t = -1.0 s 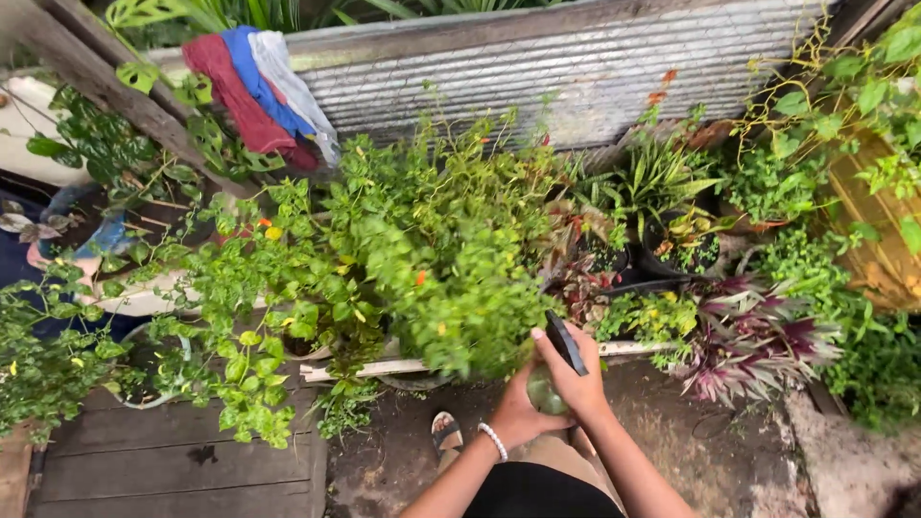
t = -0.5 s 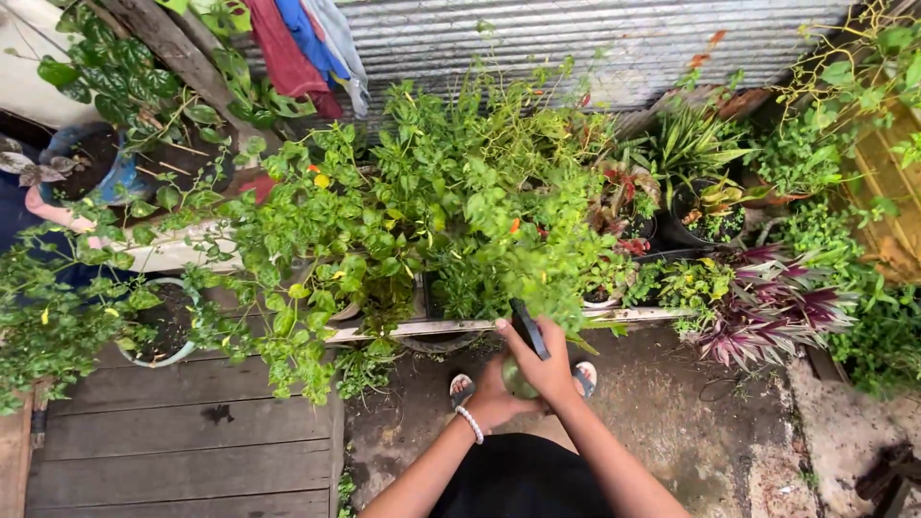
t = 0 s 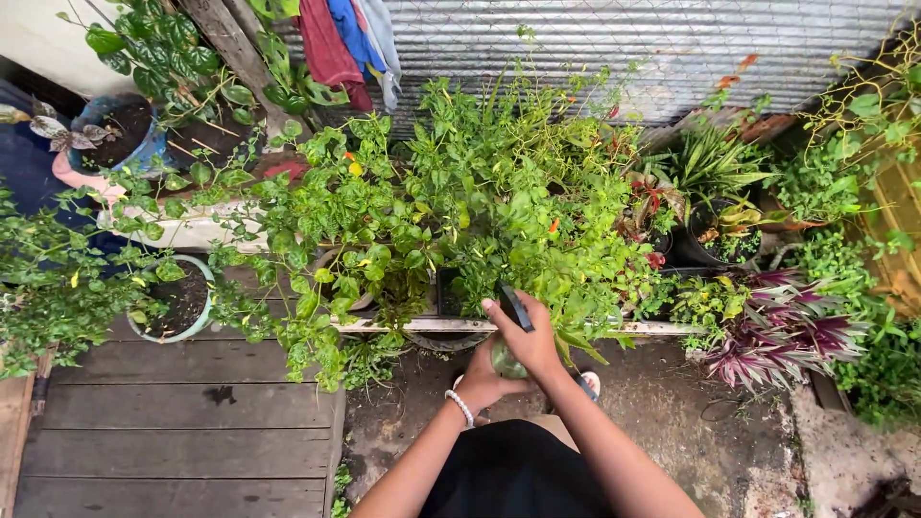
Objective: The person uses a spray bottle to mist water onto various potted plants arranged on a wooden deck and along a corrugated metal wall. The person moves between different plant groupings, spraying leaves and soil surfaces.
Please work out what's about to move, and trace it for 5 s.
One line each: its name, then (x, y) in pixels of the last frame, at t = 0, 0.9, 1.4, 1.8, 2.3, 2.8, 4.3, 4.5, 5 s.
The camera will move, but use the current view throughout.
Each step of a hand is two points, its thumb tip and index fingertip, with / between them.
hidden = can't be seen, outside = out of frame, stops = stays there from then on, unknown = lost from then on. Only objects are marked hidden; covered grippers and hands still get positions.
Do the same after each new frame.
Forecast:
green spray bottle with black trigger: (511, 342) (467, 324) (447, 346) (468, 345) (525, 365) (539, 391) (464, 359) (462, 355) (453, 353)
left hand: (538, 391)/(523, 343) (503, 367)/(484, 327) (494, 376)/(468, 341) (503, 379)/(483, 349) (548, 400)/(527, 373) (552, 427)/(535, 398) (499, 383)/(471, 356) (494, 384)/(469, 354) (493, 374)/(471, 347)
right hand: (485, 304)/(494, 315) (431, 298)/(442, 304) (405, 329)/(418, 332) (432, 320)/(445, 331) (504, 328)/(512, 341) (522, 345)/(533, 363) (426, 339)/(436, 342) (428, 331)/(438, 337) (412, 341)/(422, 343)

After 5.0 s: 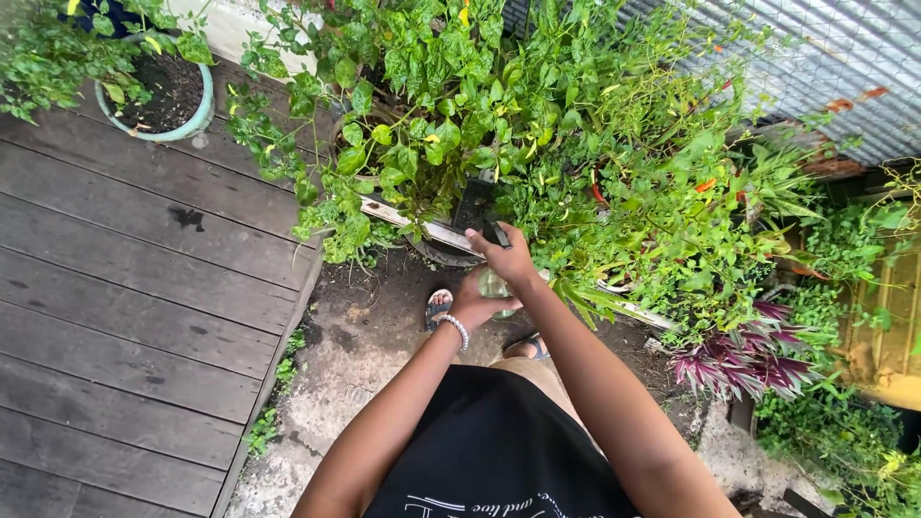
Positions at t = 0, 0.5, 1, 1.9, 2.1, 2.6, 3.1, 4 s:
green spray bottle with black trigger: (495, 270) (494, 272) (493, 230) (538, 227) (621, 246) (711, 354) (755, 367) (789, 398)
left hand: (524, 306)/(507, 273) (527, 313)/(509, 277) (526, 275)/(504, 239) (522, 291)/(521, 215) (579, 303)/(601, 220) (661, 404)/(682, 349) (732, 415)/(735, 371) (760, 405)/(799, 377)
right hand: (467, 240)/(474, 247) (469, 238)/(473, 252) (466, 194)/(473, 205) (546, 174)/(521, 168) (660, 204)/(638, 186) (755, 295)/(730, 312) (781, 311)/(766, 331) (783, 394)/(792, 387)

